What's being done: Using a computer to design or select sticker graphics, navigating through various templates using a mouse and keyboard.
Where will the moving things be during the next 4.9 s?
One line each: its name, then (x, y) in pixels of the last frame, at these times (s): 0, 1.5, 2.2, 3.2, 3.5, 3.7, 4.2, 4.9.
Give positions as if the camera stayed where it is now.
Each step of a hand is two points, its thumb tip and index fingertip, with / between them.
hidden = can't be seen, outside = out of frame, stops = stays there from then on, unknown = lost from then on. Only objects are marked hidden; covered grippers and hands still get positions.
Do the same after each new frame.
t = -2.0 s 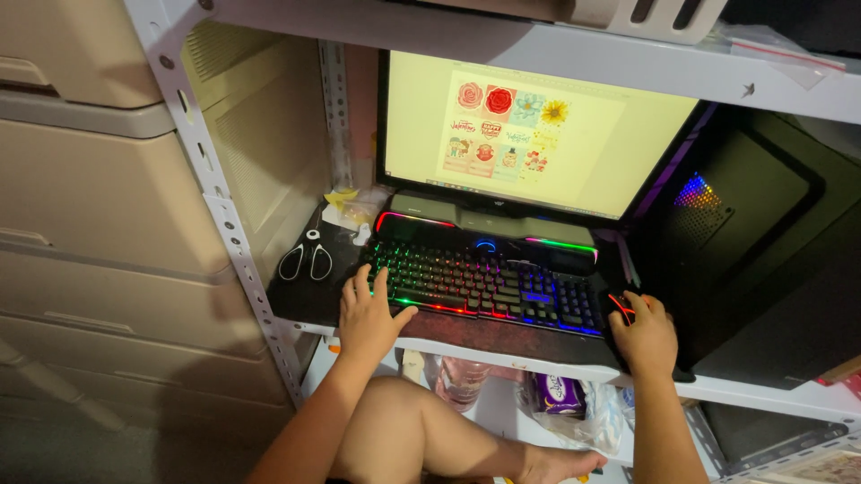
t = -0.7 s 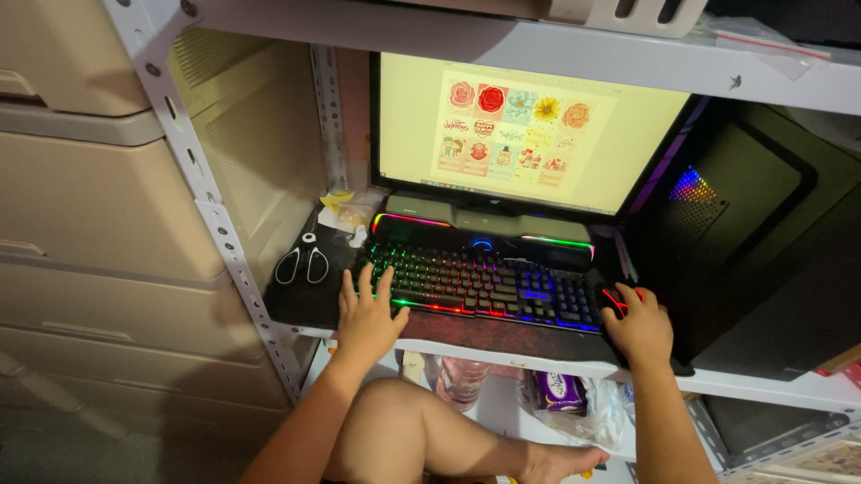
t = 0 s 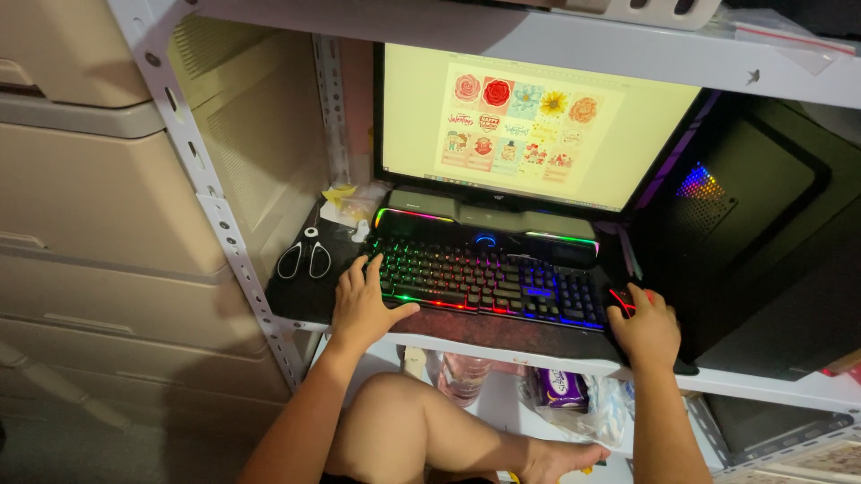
right hand: (612, 307)/(628, 288) (597, 323)/(607, 311) (610, 314)/(623, 290) (612, 312)/(622, 289) (610, 312)/(624, 287) (607, 313)/(624, 286) (607, 310)/(618, 285) (606, 309)/(617, 284)

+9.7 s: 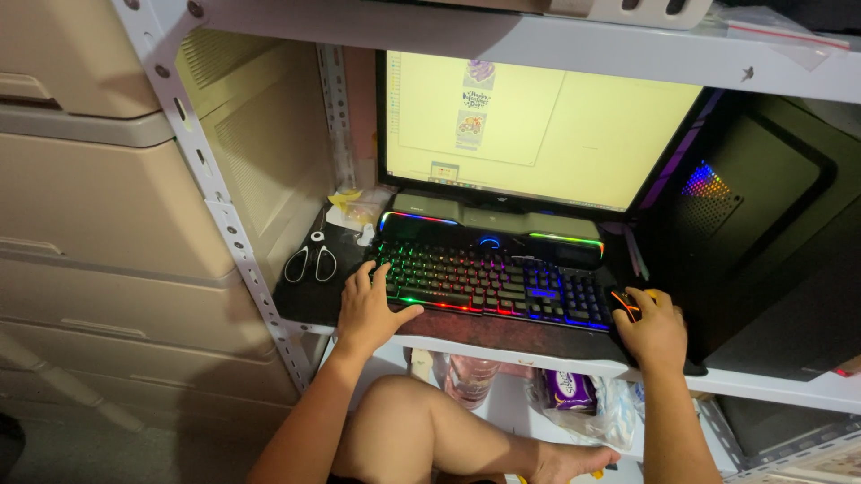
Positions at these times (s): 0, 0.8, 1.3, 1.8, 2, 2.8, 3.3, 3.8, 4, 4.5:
left hand: (421, 309)/(386, 266) (415, 307)/(385, 276) (415, 308)/(386, 276) (415, 305)/(415, 274) (414, 307)/(424, 284) (425, 310)/(389, 260) stops

